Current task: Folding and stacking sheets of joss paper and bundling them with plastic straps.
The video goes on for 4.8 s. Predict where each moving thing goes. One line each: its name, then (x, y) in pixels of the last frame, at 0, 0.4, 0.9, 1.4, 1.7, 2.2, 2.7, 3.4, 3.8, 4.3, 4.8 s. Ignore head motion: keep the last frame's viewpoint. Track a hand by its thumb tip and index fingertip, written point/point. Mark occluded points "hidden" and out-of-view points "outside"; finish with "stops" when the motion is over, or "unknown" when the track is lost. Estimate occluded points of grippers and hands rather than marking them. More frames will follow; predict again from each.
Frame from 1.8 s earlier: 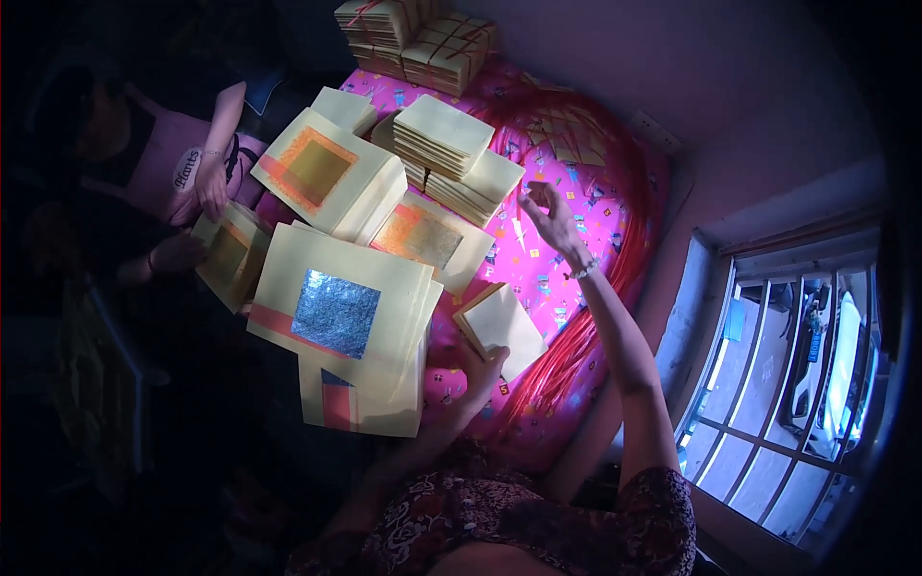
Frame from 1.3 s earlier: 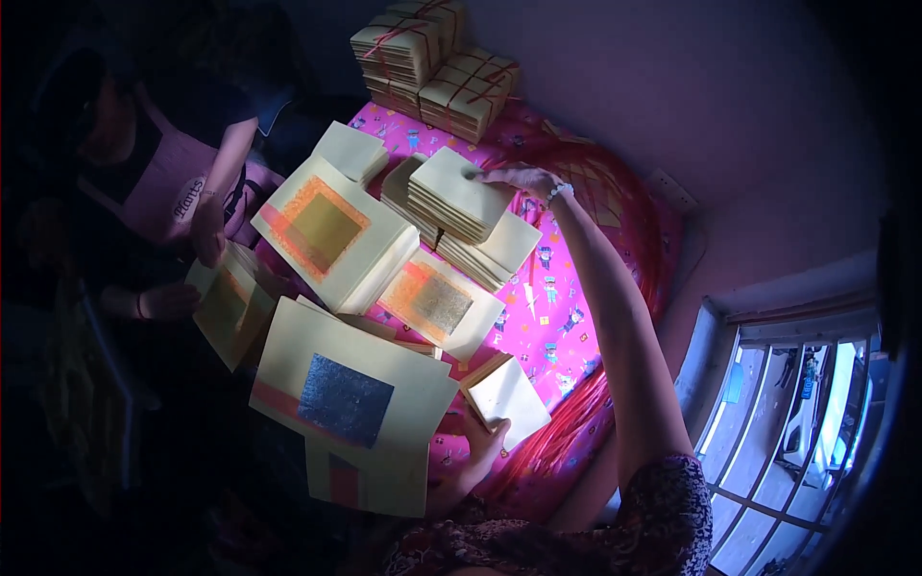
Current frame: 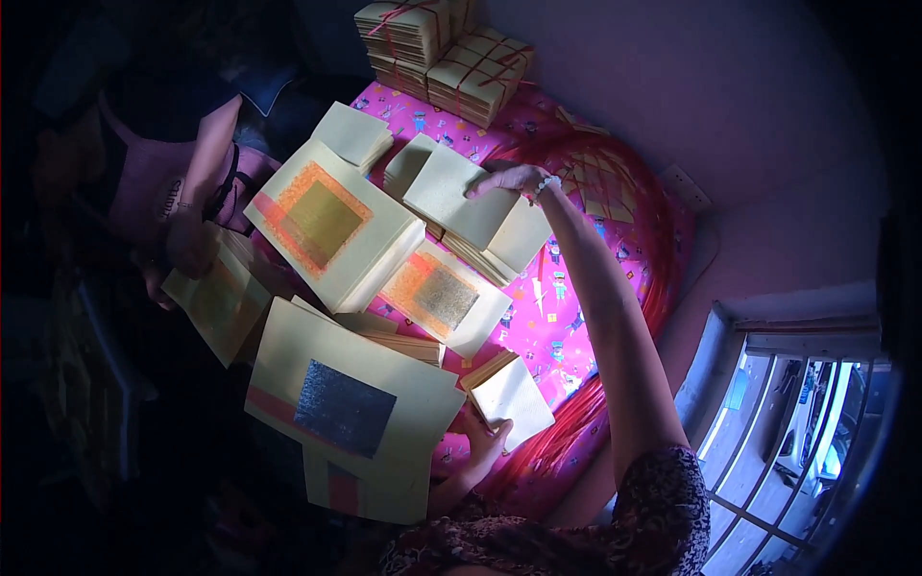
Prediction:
stack of folded yellow joss paper: (507, 400) (508, 399) (520, 400) (514, 406) (511, 418) (513, 411) (517, 433) (524, 434) (518, 428) (514, 431) (540, 468)
stack of folded yellow joss paper: (461, 197) (499, 193) (538, 391) hidden hidden hidden hidden hidden hidden hidden hidden
left hand: (511, 423)/(476, 398) (509, 417)/(477, 393) (508, 401)/(478, 375) (501, 402)/(484, 379) (507, 398)/(470, 377) (499, 398)/(480, 376) (491, 409)/(495, 387) (479, 394)/(487, 385) (475, 393)/(483, 383) (474, 390)/(463, 372) (496, 390)/(477, 351)
right hand: (470, 197)/(469, 195) (512, 194)/(501, 180) (549, 397)/(536, 366) (541, 393)/(534, 367) (536, 401)/(529, 370) (523, 399)/(517, 378) (519, 425)/(508, 406) (530, 385)/(498, 372) (495, 403)/(491, 379) (495, 400)/(487, 381) (568, 408)/(557, 390)

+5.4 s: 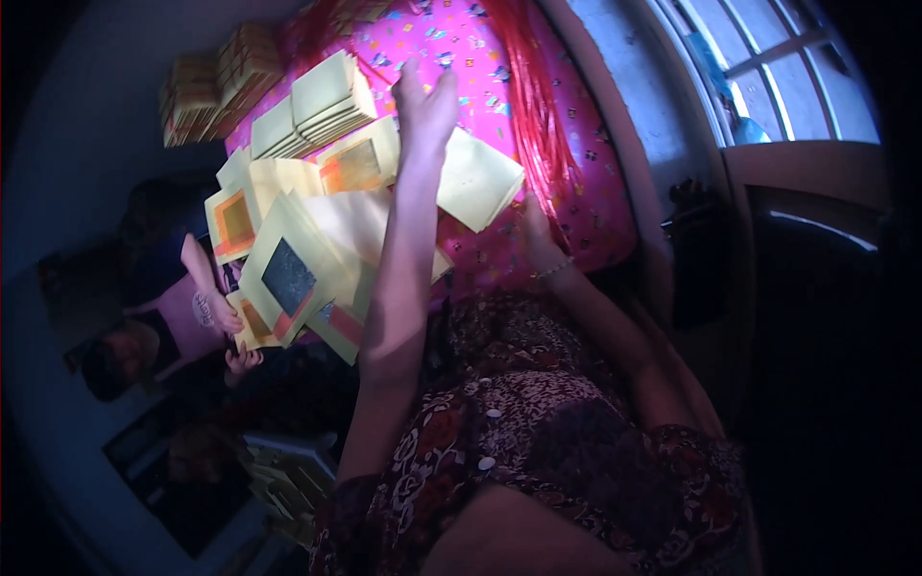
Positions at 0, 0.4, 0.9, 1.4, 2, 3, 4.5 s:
stack of folded yellow joss paper: (475, 179) (456, 177) (471, 177) (469, 180) (465, 188) (465, 200) (457, 181)
left hand: (448, 74)/(407, 61) (406, 104)/(401, 118) (446, 140)/(461, 162) (451, 144)/(465, 162) (454, 151)/(463, 161) (447, 139)/(468, 167) (375, 54)/(399, 63)
right hand: (528, 185)/(504, 191) (524, 200)/(497, 198) (524, 197)/(482, 192) (525, 198)/(483, 194) (524, 200)/(485, 199) (537, 208)/(498, 200) (473, 82)/(473, 79)

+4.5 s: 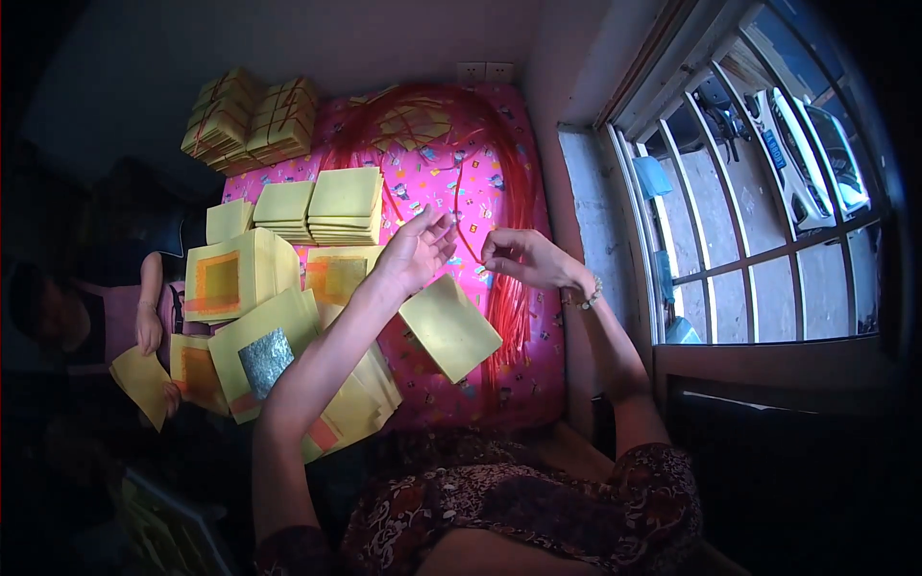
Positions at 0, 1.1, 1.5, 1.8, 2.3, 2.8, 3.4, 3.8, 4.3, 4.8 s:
stack of folded yellow joss paper: (449, 328) (449, 328) (449, 328) (449, 328) (449, 328) (452, 331) (456, 332) (463, 329) (456, 331) (459, 350)
red plastic strap: (464, 238) (478, 268) (452, 323) (450, 322) (450, 326) (462, 330) (468, 331) (488, 339) (467, 322) (461, 334)
left hand: (428, 201)/(439, 214) (417, 279)/(431, 259) (399, 352)/(406, 342) (398, 345)/(404, 340) (403, 349)/(409, 342) (416, 342)/(425, 339) (421, 339)/(430, 337) (420, 325)/(427, 320) (442, 344)/(448, 339) (448, 361)/(452, 360)
right hand: (491, 263)/(492, 260) (522, 245)/(489, 250) (485, 282)/(482, 292) (485, 287)/(487, 299) (477, 294)/(477, 306) (474, 303)/(479, 306) (479, 294)/(470, 302) (486, 279)/(467, 292) (483, 293)/(477, 291) (480, 310)/(479, 307)

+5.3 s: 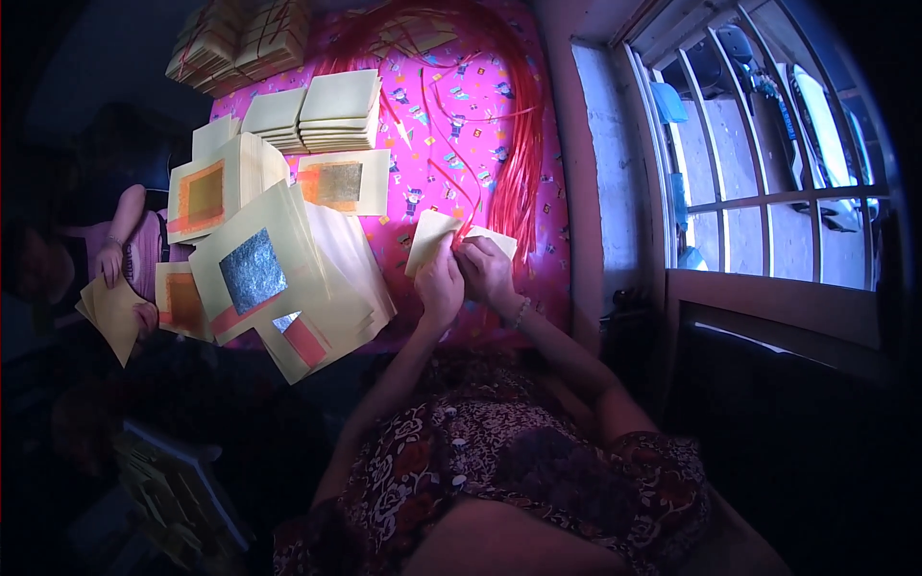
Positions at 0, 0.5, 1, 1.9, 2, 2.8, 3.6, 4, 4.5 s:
stack of folded yellow joss paper: (461, 248) (460, 251) (459, 258) (459, 258) (459, 258) (459, 258) (461, 262) (486, 249) (500, 253)
red plastic strap: (461, 236) (467, 234) (454, 236) (454, 251) (455, 251) (446, 254) (449, 261) (475, 270) (502, 242)
left hand: (448, 251)/(445, 236) (462, 247)/(459, 229) (450, 238)/(452, 232) (423, 230)/(425, 221) (421, 230)/(424, 221) (394, 231)/(396, 224) (406, 234)/(414, 235) (412, 237)/(421, 229) (417, 228)/(428, 211)
right hand: (460, 256)/(460, 249) (477, 258)/(466, 247) (479, 228)/(485, 238) (509, 270)/(500, 278) (509, 270)/(500, 278) (503, 268)/(494, 276) (503, 266)/(497, 273) (537, 248)/(526, 247) (569, 223)/(561, 229)

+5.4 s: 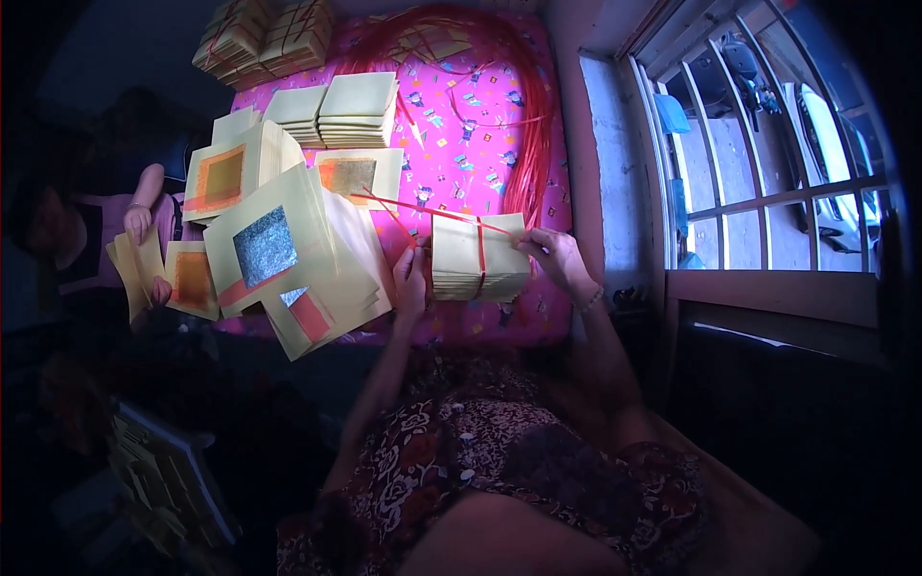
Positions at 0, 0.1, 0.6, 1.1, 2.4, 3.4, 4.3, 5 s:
red plastic strap: (480, 226) (477, 236) (446, 273) (437, 269) (449, 259) (439, 266) (453, 268) (461, 270)
left hand: (418, 249)/(426, 235) (420, 252)/(428, 240) (425, 262)/(434, 254) (423, 265)/(425, 254) (436, 259)/(439, 257) (434, 264)/(434, 253) (431, 266)/(435, 264) (433, 268)/(438, 268)
right hand: (520, 247)/(522, 243) (517, 253)/(519, 249) (453, 284)/(456, 278) (440, 273)/(436, 265) (451, 263)/(447, 253) (450, 260)/(447, 251) (476, 273)/(476, 263) (491, 274)/(493, 267)

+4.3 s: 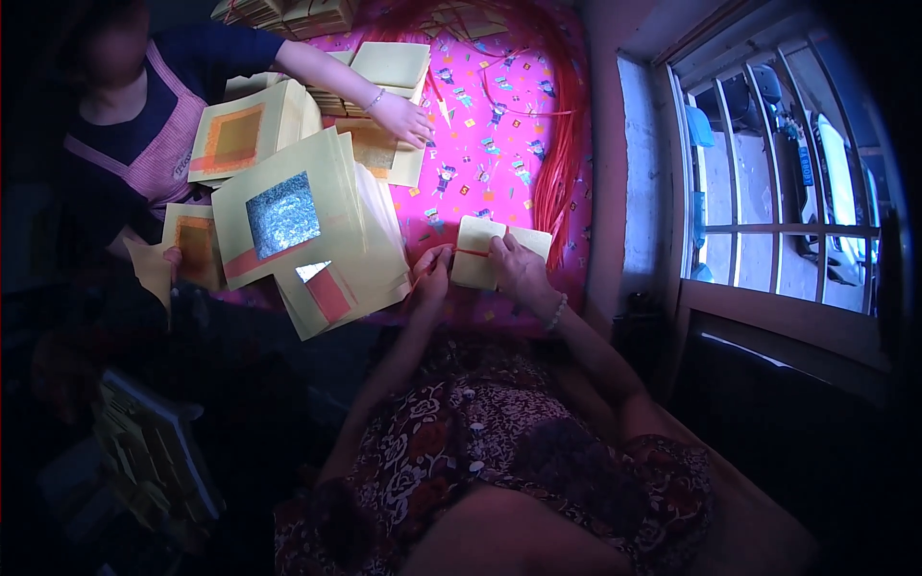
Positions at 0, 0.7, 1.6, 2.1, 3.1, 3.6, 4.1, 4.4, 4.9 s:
left hand: (446, 248)/(450, 246) (448, 250)/(452, 250) (461, 239)/(461, 235) (473, 246)/(476, 241) (461, 258)/(465, 256) (463, 245)/(465, 237) (461, 244)/(460, 240) (462, 245)/(461, 240) (449, 252)/(443, 251)
right hand: (495, 260)/(495, 250) (508, 263)/(510, 255) (508, 250)/(514, 245) (469, 239)/(466, 227) (473, 255)/(478, 248) (473, 247)/(477, 236) (473, 246)/(472, 240) (472, 247)/(475, 241) (485, 248)/(490, 237)

